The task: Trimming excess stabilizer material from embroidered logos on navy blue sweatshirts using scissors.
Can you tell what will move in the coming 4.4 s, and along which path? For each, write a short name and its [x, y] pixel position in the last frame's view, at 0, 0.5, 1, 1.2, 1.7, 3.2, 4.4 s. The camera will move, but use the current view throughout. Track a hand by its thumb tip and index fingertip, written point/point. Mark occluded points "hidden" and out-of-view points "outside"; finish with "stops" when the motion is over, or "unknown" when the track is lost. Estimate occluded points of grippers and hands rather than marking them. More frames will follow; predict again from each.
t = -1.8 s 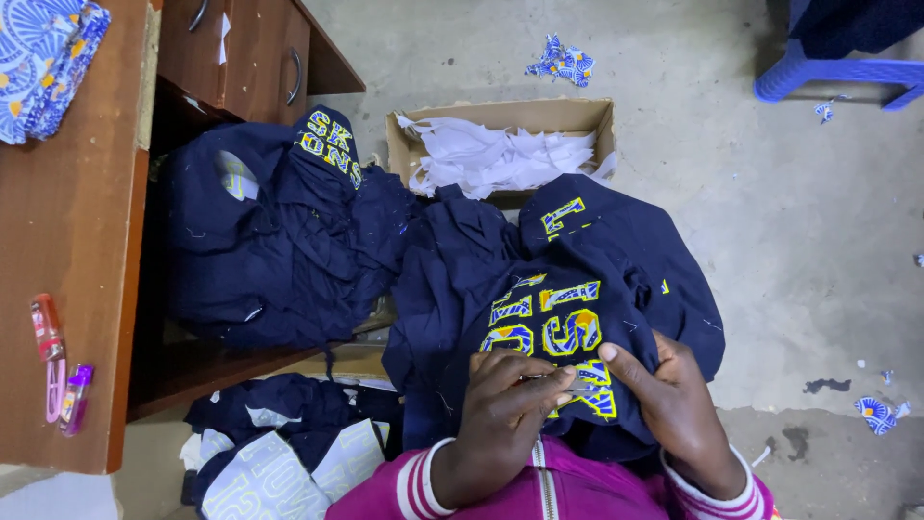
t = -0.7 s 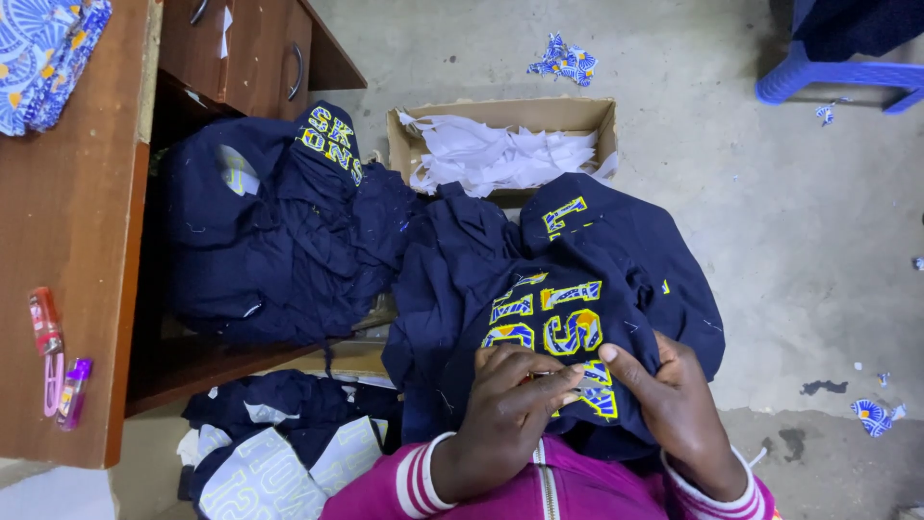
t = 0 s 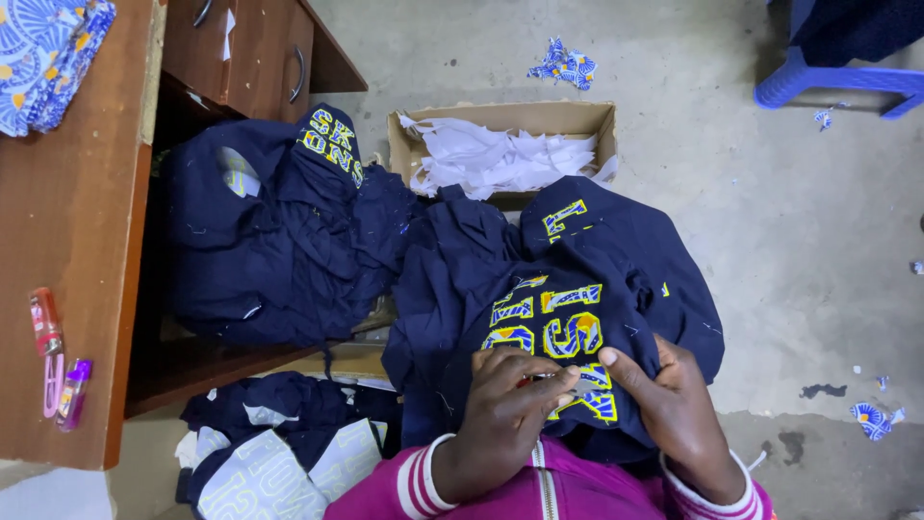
small metal thread snips: [576, 383] [577, 384] [571, 380] [570, 381] [570, 382] [560, 448] [561, 453]
left hand: [562, 390]/[578, 372] [561, 391]/[577, 372] [562, 388]/[578, 379] [559, 389]/[579, 377] [561, 390]/[580, 378] [546, 434]/[606, 417] [561, 412]/[595, 377]
right hand: [602, 354]/[601, 357] [602, 352]/[600, 356] [601, 354]/[602, 361] [601, 354]/[598, 357] [597, 355]/[606, 368] [628, 372]/[588, 373] [605, 334]/[575, 338]

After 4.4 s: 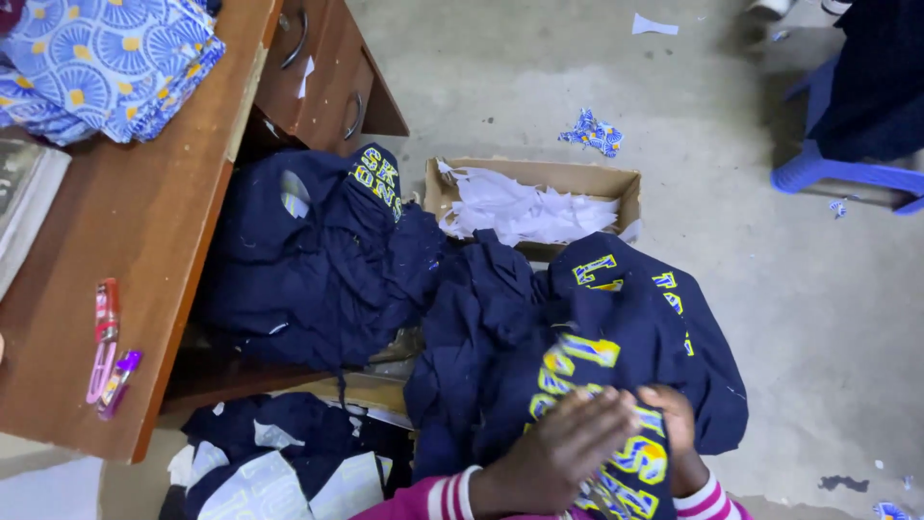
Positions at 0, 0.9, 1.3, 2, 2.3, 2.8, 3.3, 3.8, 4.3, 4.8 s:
small metal thread snips: [595, 494] [562, 415] [548, 382] [562, 378] [567, 378] [569, 378] stops
left hand: [596, 453]/[631, 422] [582, 402]/[613, 397] [567, 386]/[535, 344] [561, 396]/[555, 366] [564, 396]/[559, 369] stops
right hand: [630, 388]/[599, 390] [623, 371]/[612, 360] [623, 392]/[615, 361] [633, 400]/[626, 367] [631, 406]/[628, 372] [629, 411]/[630, 377] [632, 415]/[633, 384] [634, 386]/[633, 365] [628, 420]/[630, 390] [627, 413]/[632, 381]

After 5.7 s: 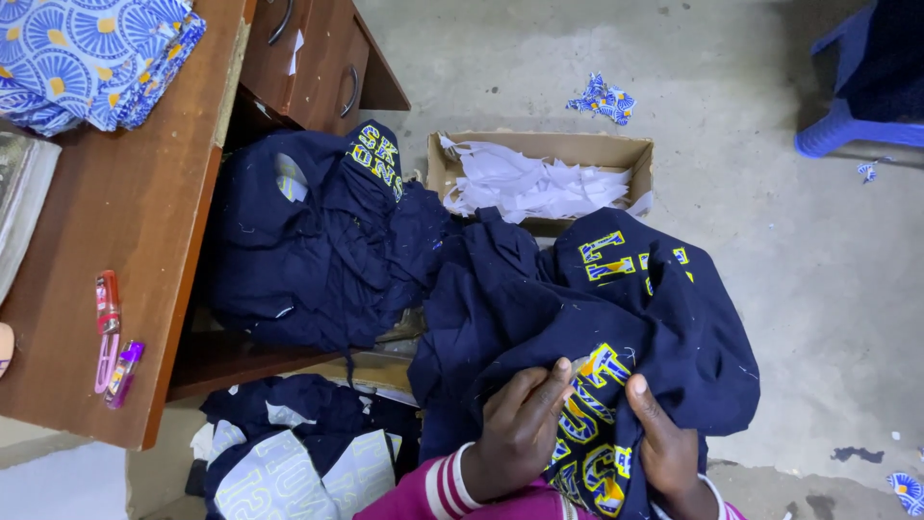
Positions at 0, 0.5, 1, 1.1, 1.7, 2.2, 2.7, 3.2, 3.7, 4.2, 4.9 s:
left hand: [564, 387]/[564, 361] [568, 390]/[564, 362] [568, 391]/[564, 365] [568, 389]/[564, 364] [567, 389]/[567, 365] [571, 387]/[569, 362] [573, 387]/[569, 357] [576, 384]/[575, 359] [572, 397]/[569, 371] [536, 380]/[563, 359] [541, 369]/[564, 360]
right hand: [635, 381]/[647, 350] [634, 386]/[648, 351] [634, 383]/[642, 352] [634, 385]/[641, 354] [633, 386]/[648, 349] [629, 405]/[635, 373] [635, 409]/[629, 382] [642, 402]/[641, 371] [665, 355]/[651, 348] stops

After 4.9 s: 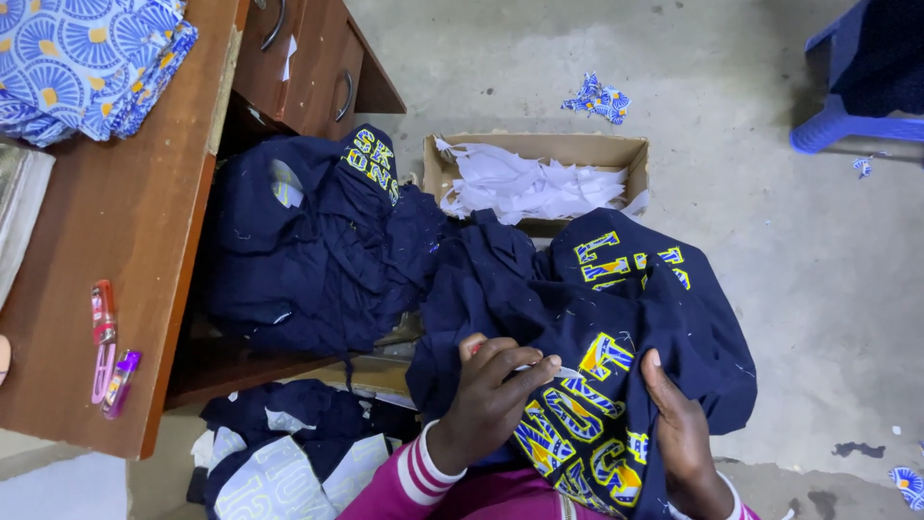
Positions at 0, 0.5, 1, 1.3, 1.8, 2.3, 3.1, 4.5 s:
small metal thread snips: [553, 370] [553, 369] [575, 388] [565, 360] [576, 366] [555, 379] [587, 331] [572, 361]
left hand: [534, 372]/[556, 362] [533, 371]/[554, 361] [567, 397]/[564, 373] [561, 377]/[551, 352] [575, 381]/[566, 356] [596, 379]/[579, 332] [603, 325]/[609, 327] [569, 371]/[567, 332]
right hand: [650, 351]/[638, 346] [644, 383]/[641, 350] [631, 364]/[637, 334] [622, 402]/[614, 369] [624, 371]/[603, 359] [627, 413]/[616, 381] [631, 410]/[636, 368] [624, 387]/[621, 354]

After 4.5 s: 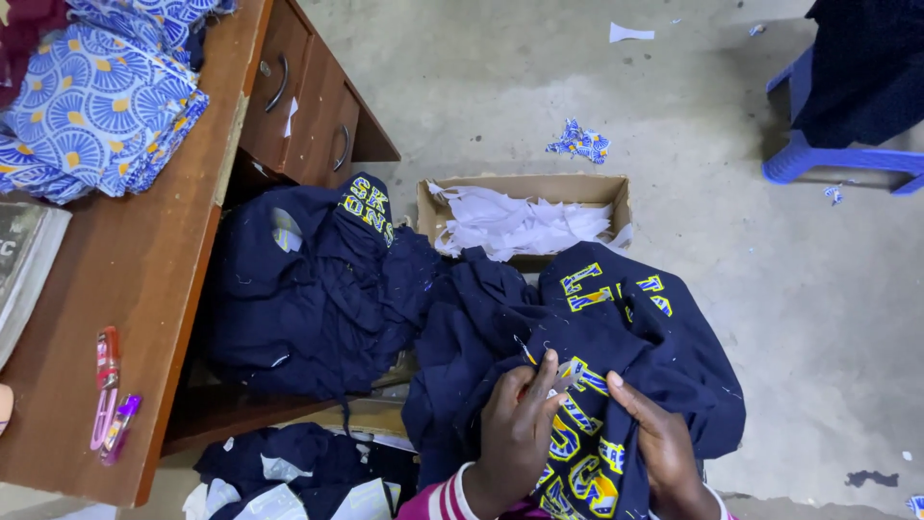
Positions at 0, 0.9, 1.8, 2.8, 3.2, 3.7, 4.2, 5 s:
small metal thread snips: [557, 384] [554, 404] [497, 373] [550, 398] [492, 343] [542, 391] [543, 382] [564, 391]
left hand: [556, 395]/[551, 356] [580, 406]/[573, 376] [527, 356]/[531, 350] [559, 388]/[563, 371] [529, 350]/[532, 358] [544, 401]/[538, 371] [538, 393]/[538, 370] [549, 394]/[562, 380]
right hand: [613, 411]/[609, 378] [614, 425]/[618, 381] [631, 404]/[627, 373] [627, 384]/[620, 366] [625, 373]/[614, 363] [630, 376]/[618, 366] [615, 396]/[582, 384] [632, 383]/[615, 367]

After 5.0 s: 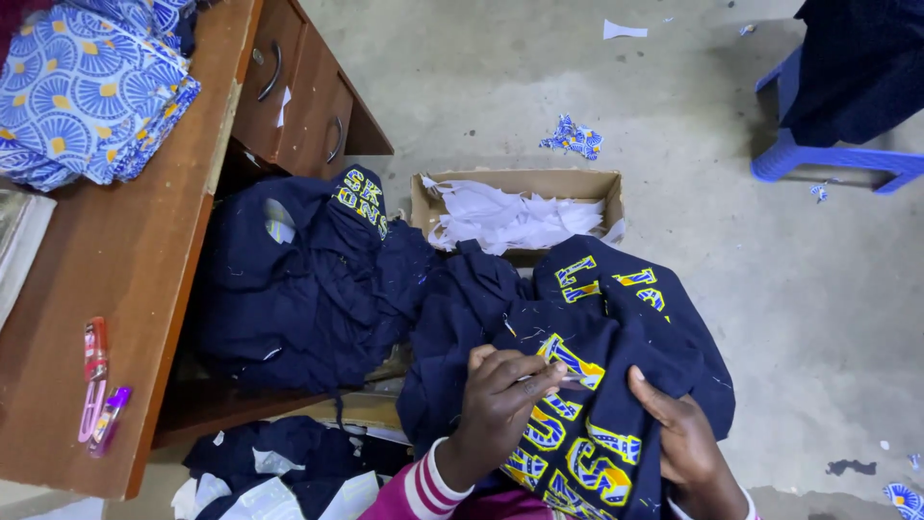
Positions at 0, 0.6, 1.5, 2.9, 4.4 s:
small metal thread snips: [563, 378] [532, 360] [600, 428] [548, 391] [549, 384]
left hand: [549, 381]/[562, 368] [536, 364]/[538, 338] [587, 436]/[606, 416] [538, 396]/[539, 377] [537, 390]/[543, 369]
right hand: [630, 371]/[612, 356] [572, 469]/[558, 430] [640, 408]/[630, 392] [650, 395]/[628, 394] [648, 429]/[649, 402]

